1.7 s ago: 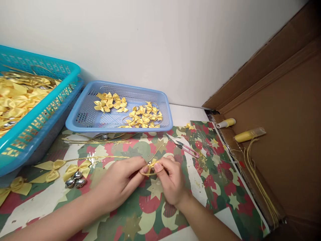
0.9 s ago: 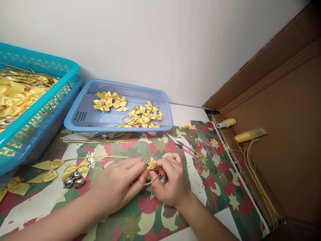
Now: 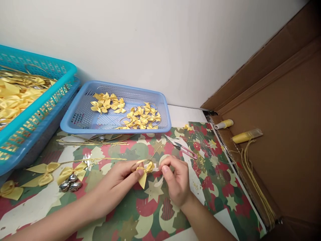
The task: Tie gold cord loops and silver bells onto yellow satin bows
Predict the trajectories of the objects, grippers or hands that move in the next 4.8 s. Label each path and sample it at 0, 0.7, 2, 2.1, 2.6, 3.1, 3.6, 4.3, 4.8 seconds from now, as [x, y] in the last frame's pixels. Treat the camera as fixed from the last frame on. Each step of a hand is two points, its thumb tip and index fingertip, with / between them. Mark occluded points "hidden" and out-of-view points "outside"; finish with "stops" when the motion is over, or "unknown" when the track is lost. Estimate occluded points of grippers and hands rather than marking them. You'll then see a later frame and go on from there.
yellow satin bow with bell and cord loop: [145, 169] [146, 170] [135, 185] [134, 189] [129, 190] [129, 194] [147, 114] hidden hidden
left hand: [144, 168]/[139, 184] [143, 166]/[135, 184] [122, 192]/[130, 188] [121, 193]/[128, 193] [123, 185]/[131, 183] [123, 187]/[133, 185] [117, 191]/[122, 188] [65, 188]/[76, 181] [96, 221]/[115, 205]
right hand: [161, 167]/[160, 175] [155, 168]/[158, 181] [141, 190]/[139, 187] [144, 186]/[136, 184] [140, 185]/[128, 184] [139, 195]/[130, 188] [150, 121]/[150, 122] [159, 179]/[154, 179] [168, 167]/[166, 165]

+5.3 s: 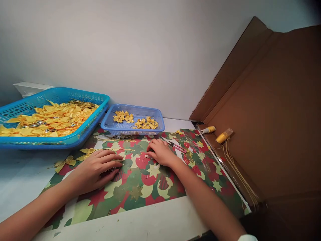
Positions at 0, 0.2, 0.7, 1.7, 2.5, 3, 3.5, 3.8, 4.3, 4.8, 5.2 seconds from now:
thin gold cord: hidden hidden [150, 143] [152, 154] [145, 162] [147, 164] [144, 165] [145, 167] [143, 167] stops
left hand: [116, 170]/[123, 169] [117, 170]/[123, 169] [150, 155]/[153, 154] [141, 153]/[129, 166] [139, 151]/[141, 156] [148, 165]/[147, 173] [143, 162]/[138, 173] [143, 164]/[137, 174] [140, 164]/[135, 172] [141, 166]/[134, 172] [140, 164]/[136, 171]
right hand: [146, 154]/[148, 153] [147, 155]/[149, 154] [147, 143]/[147, 147] [160, 153]/[159, 144] [149, 165]/[148, 169] [146, 164]/[147, 162] [145, 167]/[149, 170] [147, 164]/[150, 168] [146, 164]/[150, 170] [145, 163]/[148, 167] [146, 168]/[143, 167]

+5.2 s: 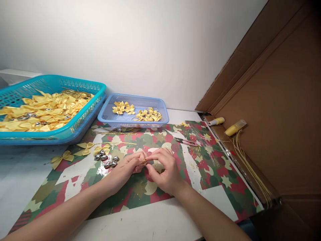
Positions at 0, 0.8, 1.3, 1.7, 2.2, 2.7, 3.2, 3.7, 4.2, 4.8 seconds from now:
thin gold cord: [145, 162] [148, 156] [145, 160] [144, 161] [146, 160] [147, 160] [148, 165] [145, 156] [150, 166] [148, 165]
left hand: [143, 159]/[138, 167] [142, 152]/[132, 163] [145, 155]/[138, 166] [145, 153]/[138, 164] [143, 151]/[133, 161] [141, 149]/[133, 160] [146, 155]/[132, 170] [141, 154]/[142, 156] [150, 168]/[155, 163] [145, 161]/[141, 173]
right hand: [149, 164]/[146, 163] [157, 156]/[159, 161] [147, 162]/[145, 162] [147, 163]/[147, 167] [157, 161]/[155, 168] [158, 161]/[155, 167] [155, 163]/[154, 169] [154, 161]/[153, 167] [154, 166]/[152, 170] [154, 168]/[153, 168]

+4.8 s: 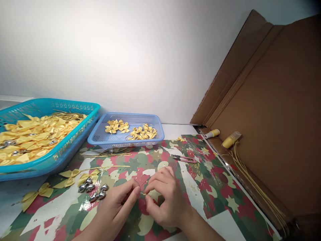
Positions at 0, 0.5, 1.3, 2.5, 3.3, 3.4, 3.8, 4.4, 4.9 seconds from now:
thin gold cord: [142, 193] [143, 192] [144, 193] [145, 186] [143, 187] [143, 187] [145, 186] [142, 189] [143, 189]
left hand: [139, 189]/[134, 204] [139, 187]/[134, 203] [142, 188]/[135, 205] [140, 182]/[130, 200] stops
right hand: [149, 196]/[149, 197] [151, 193]/[148, 195] [150, 194]/[149, 198] [155, 183]/[153, 188] [152, 186]/[150, 189] [153, 185]/[151, 190] [156, 182]/[157, 188] [151, 188]/[147, 191] [152, 187]/[149, 195]

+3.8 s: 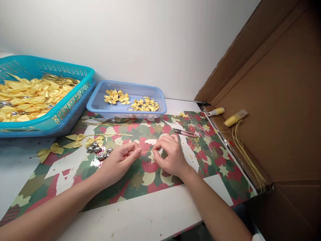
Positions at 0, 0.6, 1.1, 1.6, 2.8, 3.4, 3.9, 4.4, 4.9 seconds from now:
yellow satin bow: [94, 141] [94, 141] [94, 141] [94, 141] [94, 141] [94, 141] [113, 145] [137, 149] [141, 151]
thin gold cord: [146, 151] [144, 153] [144, 154] [144, 155] [165, 156] [153, 174] [153, 175] [152, 181] [151, 185]
left hand: [142, 148]/[133, 161] [141, 147]/[131, 160] [142, 147]/[132, 160] [142, 148]/[133, 160] [155, 187]/[157, 178] [90, 141]/[94, 142] unknown
right hand: [157, 149]/[157, 154] [152, 153]/[148, 156] [153, 153]/[150, 159] [154, 152]/[151, 158] [175, 130]/[175, 134] [170, 132]/[167, 136] [161, 137]/[161, 141] [153, 146]/[153, 150] [149, 157]/[146, 159]

